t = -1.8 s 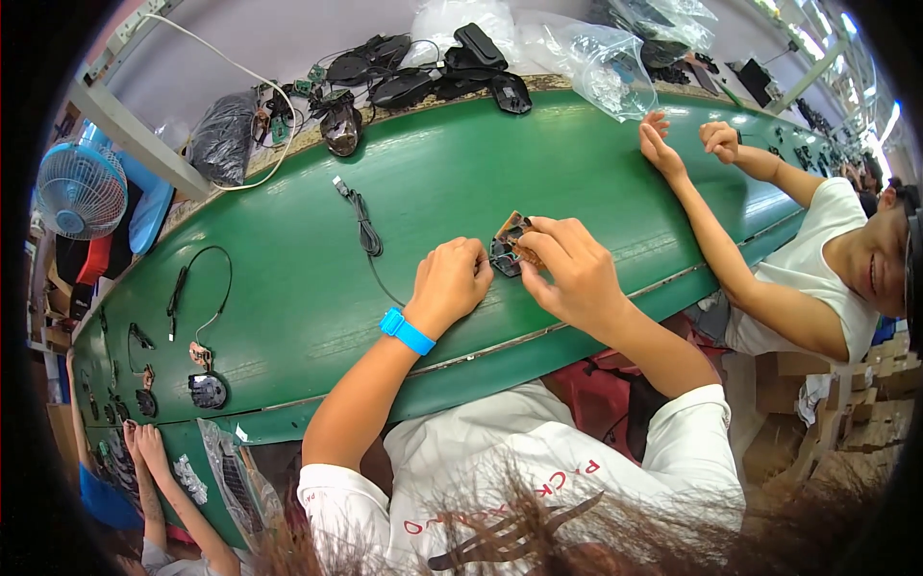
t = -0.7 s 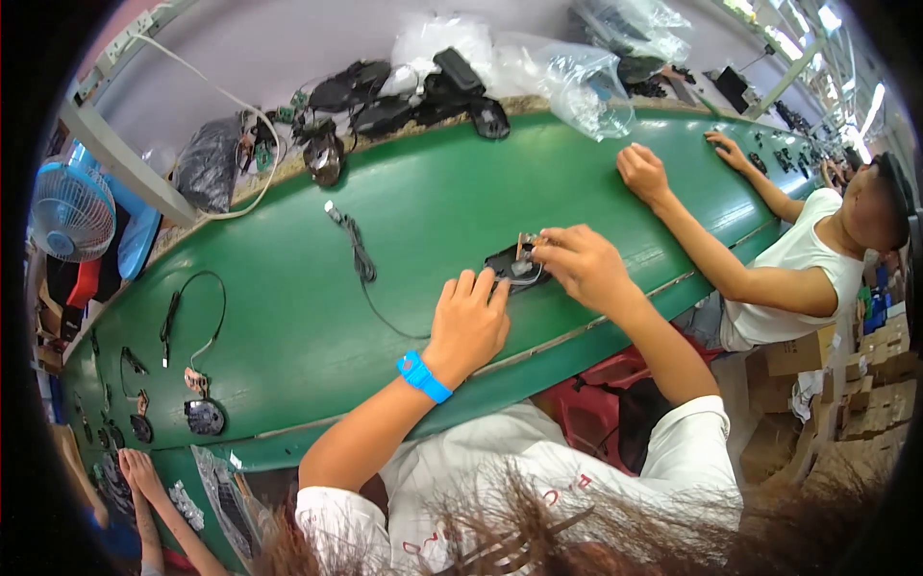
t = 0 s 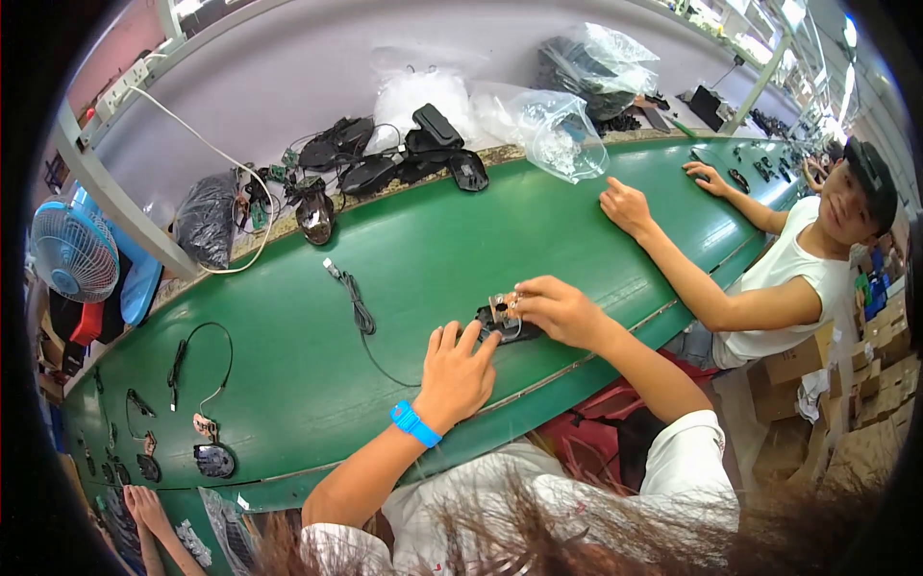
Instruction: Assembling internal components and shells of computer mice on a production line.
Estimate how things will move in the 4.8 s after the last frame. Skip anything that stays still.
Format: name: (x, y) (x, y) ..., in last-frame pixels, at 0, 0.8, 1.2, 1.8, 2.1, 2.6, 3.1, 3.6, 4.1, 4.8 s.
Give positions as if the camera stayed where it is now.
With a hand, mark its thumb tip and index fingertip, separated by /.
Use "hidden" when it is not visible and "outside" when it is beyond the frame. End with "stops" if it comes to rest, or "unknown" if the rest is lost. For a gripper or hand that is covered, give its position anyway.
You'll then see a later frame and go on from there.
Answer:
black mouse bottom shell: (509, 323) (511, 318) (512, 318) (519, 314) (519, 314) (526, 311) (530, 305) (525, 301) (545, 303) (557, 256)
orange circuit board with USB cable: (506, 308) (508, 318) (509, 317) (516, 313) (517, 312) (527, 308) (530, 304) (526, 301) (543, 300) (550, 254)
left hand: (485, 363)/(496, 334) (479, 362)/(497, 331) (471, 367)/(487, 339) (480, 365)/(491, 340) (483, 365)/(494, 338) (502, 348)/(519, 321) (503, 346)/(527, 323) (512, 347)/(530, 324) (519, 333)/(533, 318) (498, 350)/(508, 332)
right hand: (524, 315)/(516, 304) (524, 336)/(507, 325) (530, 342)/(507, 327) (534, 342)/(515, 323) (536, 341)/(517, 323) (551, 344)/(528, 322) (570, 345)/(543, 324) (557, 350)/(534, 326) (581, 325)/(569, 303) (588, 307)/(586, 288)

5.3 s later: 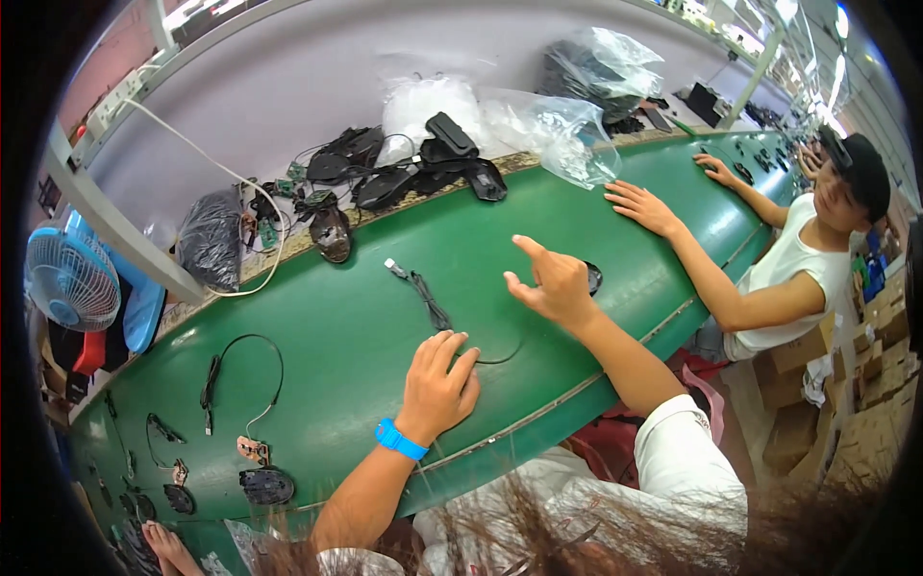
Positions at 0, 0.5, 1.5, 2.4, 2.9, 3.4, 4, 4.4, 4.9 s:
black mouse bottom shell: (267, 485) (267, 485) (267, 485) (267, 485) (267, 485) (267, 485) (267, 485) (332, 463) (400, 425)
small clear plastic lens: hidden hidden hidden hidden hidden hidden hidden (393, 394) (440, 368)
left hand: (471, 373)/(476, 355) (456, 365)/(450, 338) (433, 357)/(427, 332) (445, 355)/(444, 330) (447, 359)/(447, 332) (453, 359)/(452, 332) (309, 493)/(287, 471) (363, 479)/(335, 456) (425, 447)/(397, 420)
right hand: (511, 278)/(517, 241) (526, 276)/(540, 240) (525, 280)/(531, 279) (536, 253)/(543, 254) (582, 176)/(585, 172) (576, 175)/(578, 172) (449, 276)/(428, 260) (402, 390)/(389, 388) (448, 365)/(447, 357)

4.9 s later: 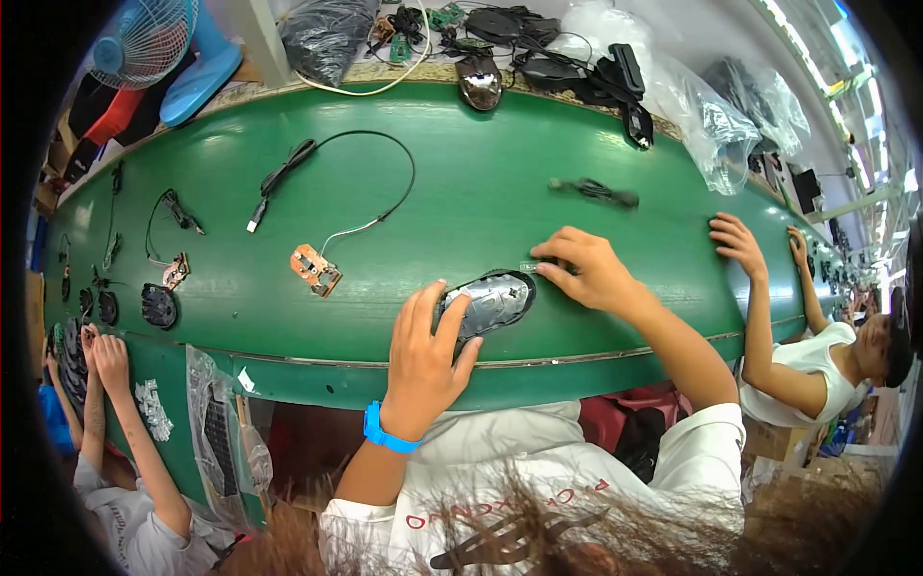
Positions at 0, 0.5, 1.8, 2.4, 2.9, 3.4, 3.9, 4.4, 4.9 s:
black mouse bottom shell: (486, 304) (484, 305) (505, 304) (519, 305) (573, 322) (573, 322) (573, 322) (578, 314) (577, 311)
orange circuit board with USB cable: (316, 269) (316, 269) (343, 290) (405, 306) (511, 274) (553, 279) (580, 275) (577, 288) (551, 302)
small clear plastic lens: (528, 266) (484, 296) (506, 302) (511, 300) (516, 301) (522, 302) (528, 303) hidden hidden
left hand: (474, 341)/(466, 298) (475, 343)/(475, 299) (320, 298)/(342, 254) (368, 283)/(376, 275) (473, 291)/(472, 287) (479, 324)/(493, 307) (459, 334)/(463, 323) (471, 328)/(477, 324) (476, 326)/(481, 321)
right hand: (540, 267)/(542, 259) (500, 308)/(501, 300) (571, 269)/(568, 266) (562, 273)/(559, 266) (479, 314)/(491, 271) (536, 295)/(542, 273) (571, 294)/(569, 284) (569, 307)/(567, 298) (557, 321)/(553, 313)

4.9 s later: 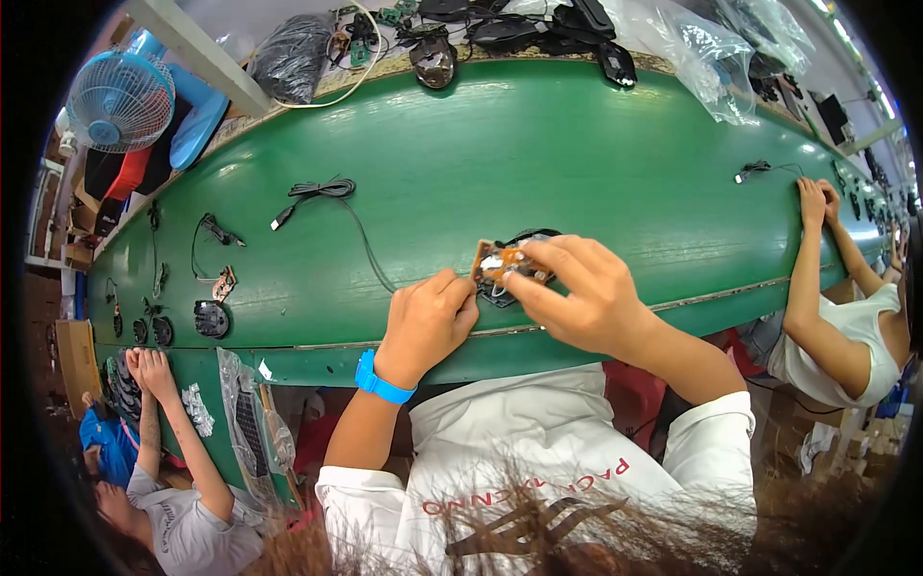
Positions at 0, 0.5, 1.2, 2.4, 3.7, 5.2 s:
black mouse bottom shell: (516, 269) (516, 268) (536, 272) (542, 268) (569, 270) (588, 267)
orange circuit board with USB cable: (508, 264) (559, 251) (573, 286) (550, 267) (562, 275) (584, 272)
left hand: (466, 298)/(468, 292) (484, 306)/(490, 291) (500, 314)/(506, 291) (525, 328)/(540, 293) (515, 330)/(537, 300) (540, 313)/(581, 282)
right hand: (536, 284)/(520, 275) (578, 275)/(561, 258) (586, 317)/(575, 299) (582, 280)/(554, 273) (601, 306)/(567, 284) (615, 310)/(593, 288)

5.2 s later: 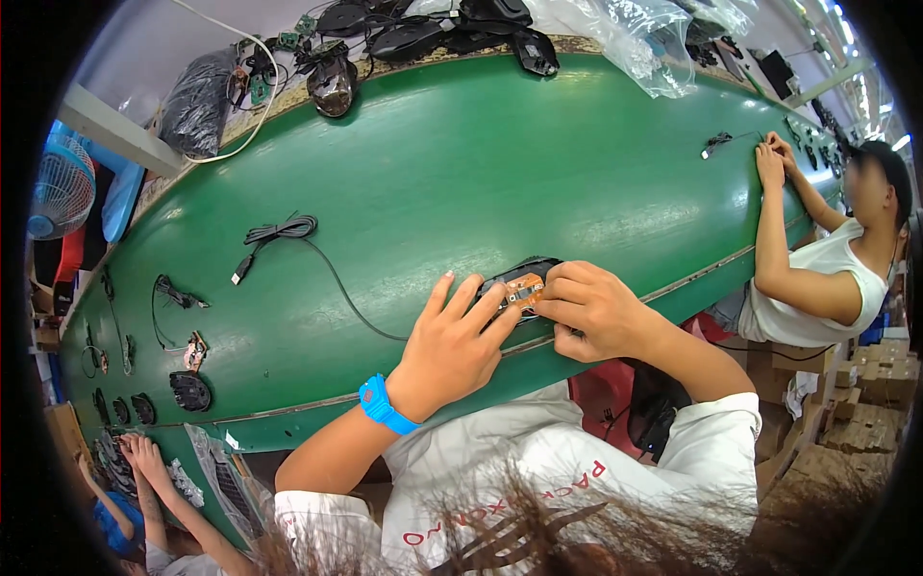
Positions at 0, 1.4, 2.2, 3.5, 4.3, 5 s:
black mouse bottom shell: (524, 291) (534, 271) (539, 212) (539, 212) (539, 212) hidden
orange circuit board with USB cable: (522, 292) (531, 274) (530, 216) (530, 216) (530, 216) hidden
black mouse bottom shell: (190, 390) (190, 390) (190, 390) (190, 390) (190, 390) (216, 389)
left hand: (484, 340)/(521, 302) (503, 314)/(525, 289) (507, 350)/(529, 321) (483, 415)/(526, 394) (501, 402)/(547, 369) (243, 400)/(201, 362)
right hand: (563, 324)/(535, 307) (576, 306)/(563, 282) (547, 304)/(555, 300) (445, 384)/(456, 373) (497, 209)/(524, 222) (641, 59)/(645, 57)

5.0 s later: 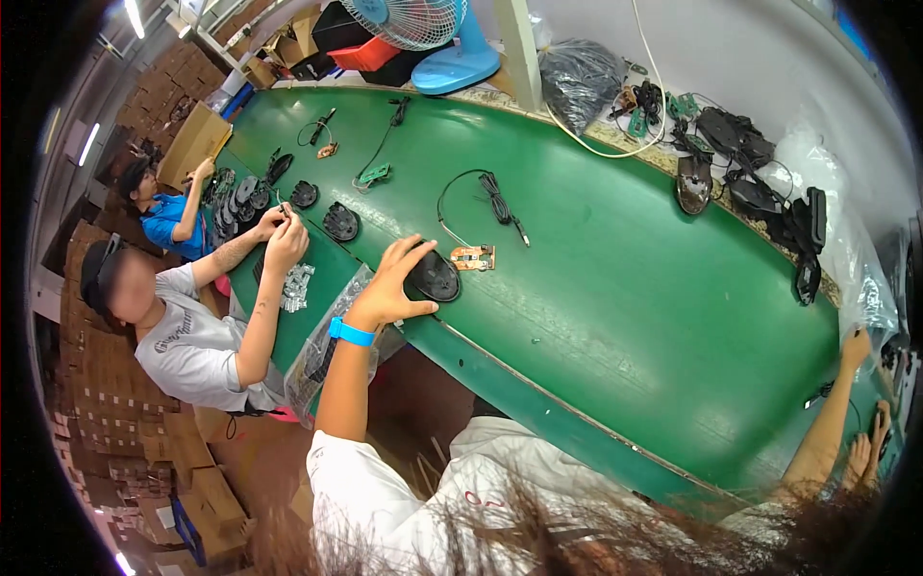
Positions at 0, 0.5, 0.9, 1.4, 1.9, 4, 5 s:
black mouse bottom shell: (433, 275) (459, 279) (621, 343) (675, 353) (669, 362) (697, 384) (697, 384)
orange circuit board with USB cable: (473, 258) (473, 258) (473, 258) (473, 258) (473, 258) (604, 318) (732, 389)
small clear plastic lens: hidden hidden hidden (715, 369) (670, 364) hidden (695, 386)
left hand: (429, 298)/(429, 243) (442, 305)/(437, 259) (586, 352)/(604, 305) (635, 362)/(673, 328) (638, 383)/(675, 359) (575, 299)/(569, 299) (658, 360)/(659, 354)
right hand: (855, 324)/(858, 324) (866, 341)/(868, 336) (732, 356)/(727, 346) (713, 380)/(716, 365) (676, 384)/(670, 377) (612, 352)/(634, 328) (705, 392)/(724, 379)

